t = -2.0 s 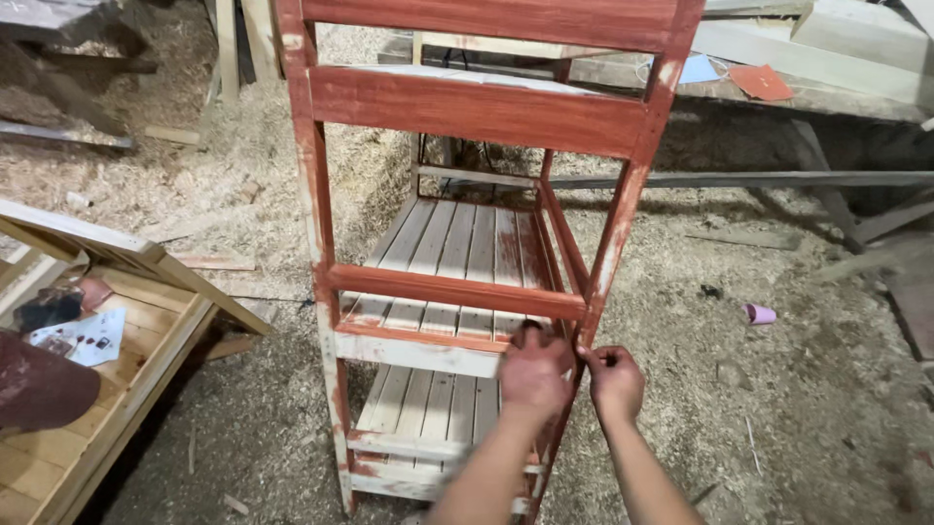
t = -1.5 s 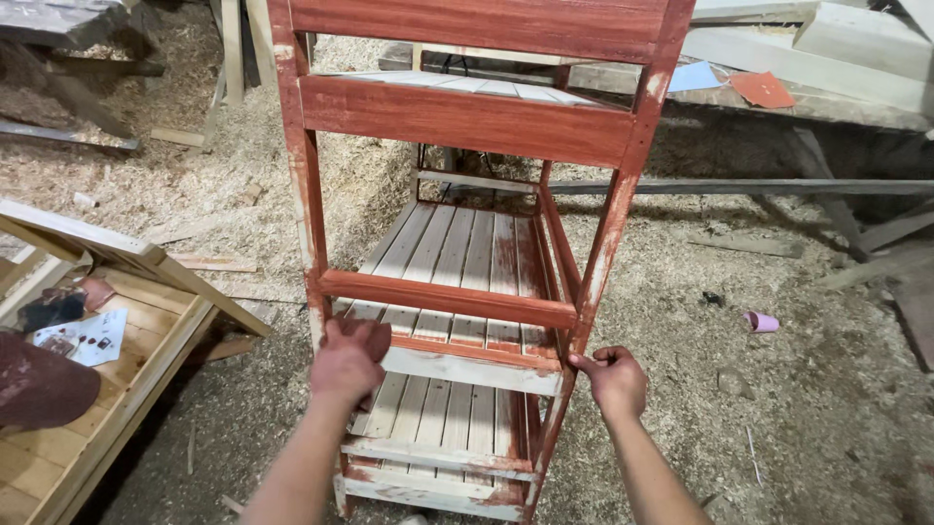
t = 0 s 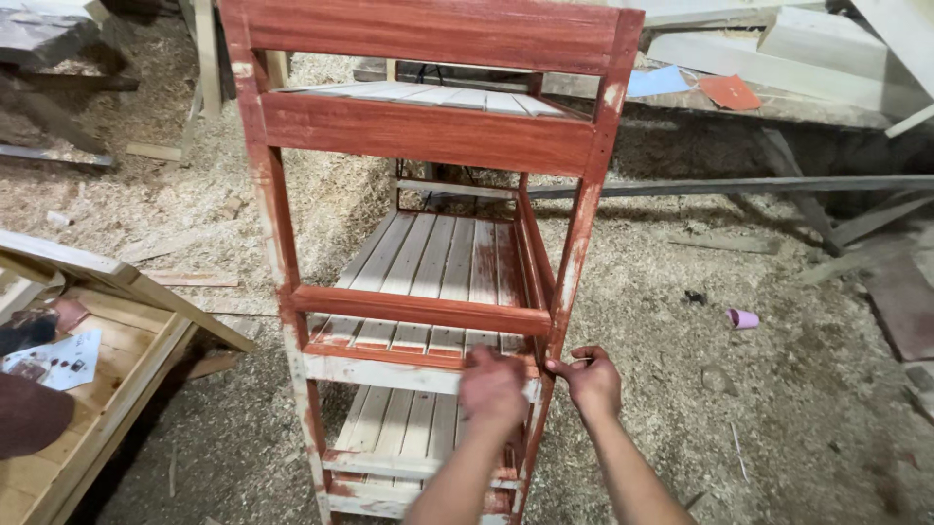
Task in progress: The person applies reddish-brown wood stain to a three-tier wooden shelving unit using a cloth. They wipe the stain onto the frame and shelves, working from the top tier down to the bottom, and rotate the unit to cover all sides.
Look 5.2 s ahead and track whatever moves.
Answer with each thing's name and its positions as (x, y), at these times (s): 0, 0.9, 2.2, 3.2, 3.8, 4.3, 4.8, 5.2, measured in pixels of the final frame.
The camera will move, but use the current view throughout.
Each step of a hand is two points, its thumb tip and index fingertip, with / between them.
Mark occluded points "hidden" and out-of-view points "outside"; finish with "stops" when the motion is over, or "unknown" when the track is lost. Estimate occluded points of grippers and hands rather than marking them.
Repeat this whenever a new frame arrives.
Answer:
reddish-brown stain cloth: (492, 365) (553, 381) (456, 370) (398, 364) (296, 376) (304, 365) (316, 377) (320, 367)
left hand: (509, 389)/(503, 369) (555, 366)/(527, 333) (452, 383)/(469, 350) (404, 382)/(416, 352) (340, 378)/(338, 361) (327, 346)/(325, 323) (310, 399)/(322, 363) (345, 346)/(337, 326)
right hand: (544, 361)/(573, 354) (558, 358)/(568, 351) (551, 359)/(565, 354) (554, 349)/(569, 362) (426, 383)/(462, 394) (433, 362)/(453, 390) (447, 392)/(463, 399) (484, 382)/(486, 415)

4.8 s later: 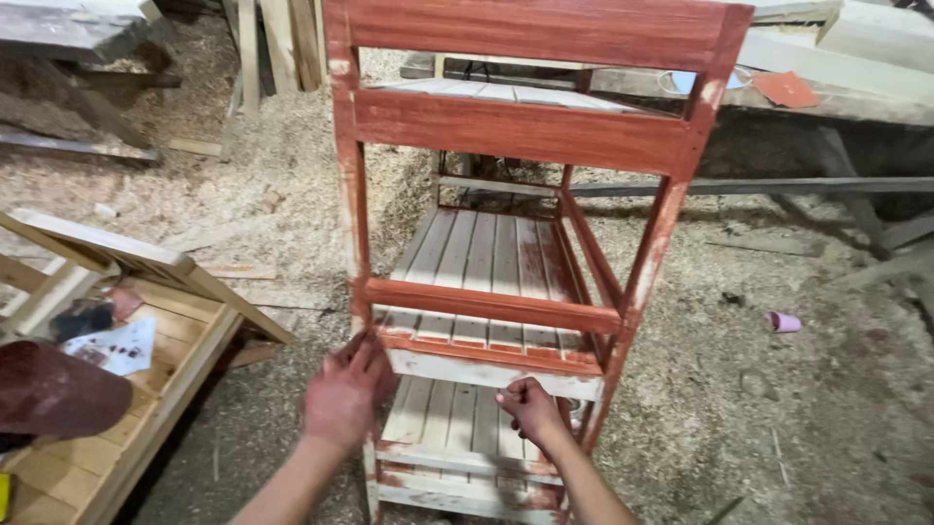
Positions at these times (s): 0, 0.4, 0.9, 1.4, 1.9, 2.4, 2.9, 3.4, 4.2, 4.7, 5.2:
reddish-brown stain cloth: (369, 369) (373, 360) (529, 372) (421, 357) (553, 369) (575, 370) (391, 369) (452, 358) (525, 370) (378, 343) (413, 355)
left hand: (364, 391)/(375, 355) (399, 340)/(388, 320) (535, 371)/(537, 348) (449, 359)/(430, 327) (569, 391)/(568, 357) (592, 399)/(603, 364) (418, 374)/(413, 348) (477, 353)/(443, 334) (552, 367)/(514, 347) (406, 348)/(381, 329) (437, 347)/(402, 339)
right hand: (495, 388)/(510, 395) (531, 379)/(532, 412) (535, 385)/(527, 390) (548, 405)/(540, 400) (554, 422)/(549, 396) (600, 388)/(623, 388) (603, 390)/(646, 402) (611, 386)/(639, 383) (601, 389)/(631, 379) (601, 390)/(634, 378) (585, 388)/(613, 373)

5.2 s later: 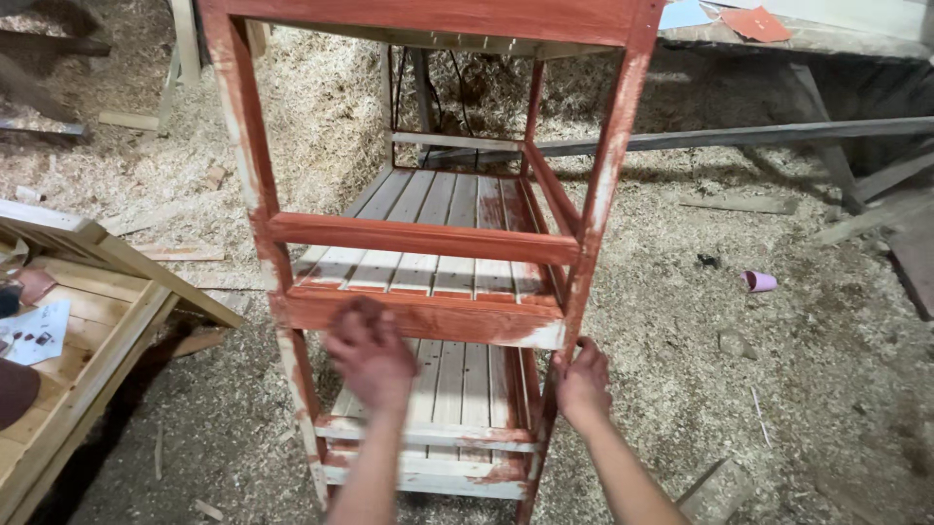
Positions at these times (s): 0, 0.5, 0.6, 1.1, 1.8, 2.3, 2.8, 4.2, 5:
reddish-brown stain cloth: (360, 321) (472, 326) (398, 325) (527, 342) (556, 344) (353, 325) (257, 337) (268, 317) (619, 356)
left hand: (386, 310)/(348, 304) (492, 337)/(485, 317) (419, 320)/(395, 308) (540, 346)/(516, 323) (576, 359)/(564, 339) (376, 312)/(319, 315) (243, 309)/(223, 320) (286, 300)/(239, 297) (640, 376)/(634, 348)
right hand: (555, 350)/(585, 334) (548, 358)/(594, 331) (549, 359)/(595, 329) (552, 364)/(581, 336) (559, 358)/(587, 338) (561, 365)/(596, 345) (573, 367)/(611, 348) (594, 412)/(615, 409) (608, 438)/(631, 430)

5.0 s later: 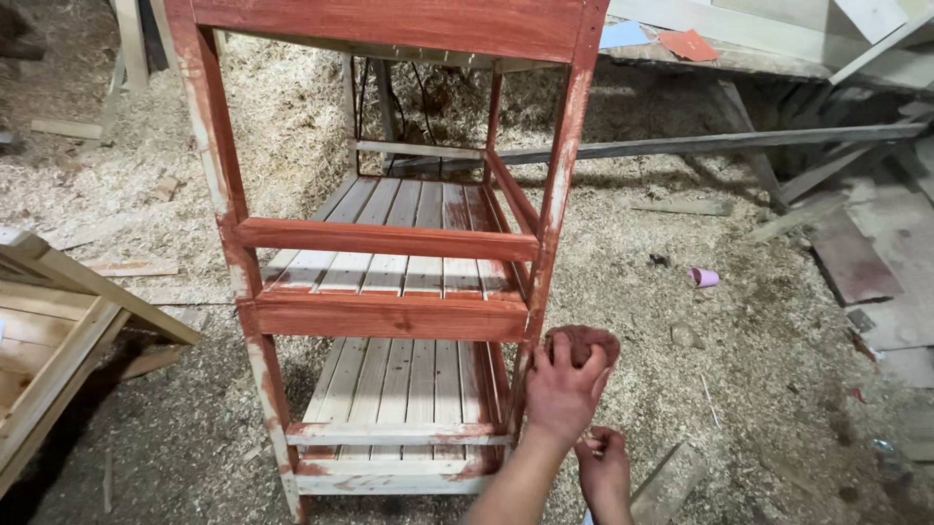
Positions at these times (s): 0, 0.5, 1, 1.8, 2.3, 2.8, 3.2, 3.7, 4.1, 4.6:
reddish-brown stain cloth: (581, 349) (329, 319) (212, 409) (315, 419) (394, 428) (423, 429) (352, 441) (399, 444) (504, 455) (489, 456)
left hand: (601, 366)/(594, 340) (353, 314)/(323, 301) (223, 394)/(188, 385) (339, 428)/(329, 415) (414, 429)/(408, 415) (423, 447)/(440, 430) (365, 450)/(375, 429) (424, 451)/(417, 430) (509, 461)/(495, 445) (495, 461)/(496, 442)
right hand: (575, 429)/(595, 420) (548, 425)/(569, 417) (513, 428)/(530, 423) (543, 420)/(565, 420) (533, 400)/(563, 388) (529, 396)/(551, 389) (526, 409)/(552, 395) (523, 405)/(551, 389) (525, 405)/(552, 389) (524, 405)/(546, 394)

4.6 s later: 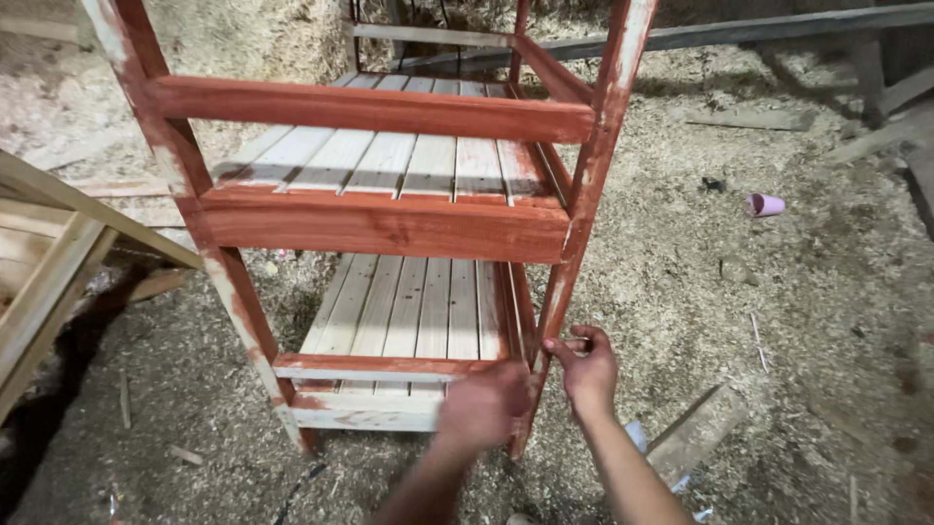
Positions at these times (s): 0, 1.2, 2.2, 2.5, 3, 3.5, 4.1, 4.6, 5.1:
reddish-brown stain cloth: (508, 394) (446, 365) (549, 351) (533, 402) (361, 383) (327, 390) (274, 418) (364, 373) (325, 370)
left hand: (514, 399)/(516, 379) (458, 364)/(453, 373) (548, 313)/(537, 282) (538, 367)/(530, 336) (372, 345)/(377, 331) (340, 341)/(341, 329) (292, 386)/(271, 360) (273, 340)/(272, 324) (305, 293)/(309, 289)
right hand: (548, 341)/(574, 329) (551, 347)/(574, 331) (561, 344)/(572, 327) (553, 339)/(579, 333) (568, 329)/(587, 340) (479, 389)/(470, 392) (419, 387)/(410, 379) (365, 344)/(367, 332) (325, 340)/(321, 333)

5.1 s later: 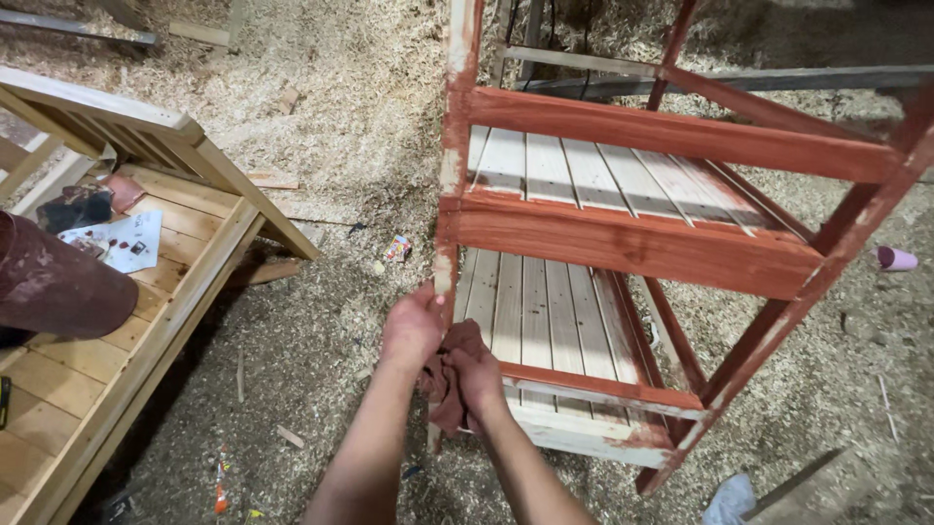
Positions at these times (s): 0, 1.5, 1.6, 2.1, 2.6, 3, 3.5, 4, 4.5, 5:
reddish-brown stain cloth: (450, 375) (443, 378) (445, 374) (516, 374) (607, 394) (441, 378) (464, 374) (634, 407) (610, 402) (448, 372)
left hand: (441, 297)/(440, 293) (441, 304)/(431, 294) (440, 304)/(433, 294) (429, 300)/(426, 288) (428, 299)/(426, 290) (424, 301)/(425, 290) (413, 300)/(411, 288) (407, 302)/(404, 288) (419, 298)/(415, 287) (414, 297)/(407, 285)
right hand: (453, 345)/(447, 338) (437, 345)/(452, 317) (435, 368)/(456, 325) (548, 402)/(542, 373) (600, 365)/(600, 346) (436, 390)/(454, 346) (492, 409)/(470, 344) (656, 428)/(653, 385) (588, 411)/(611, 378) (445, 408)/(460, 348)

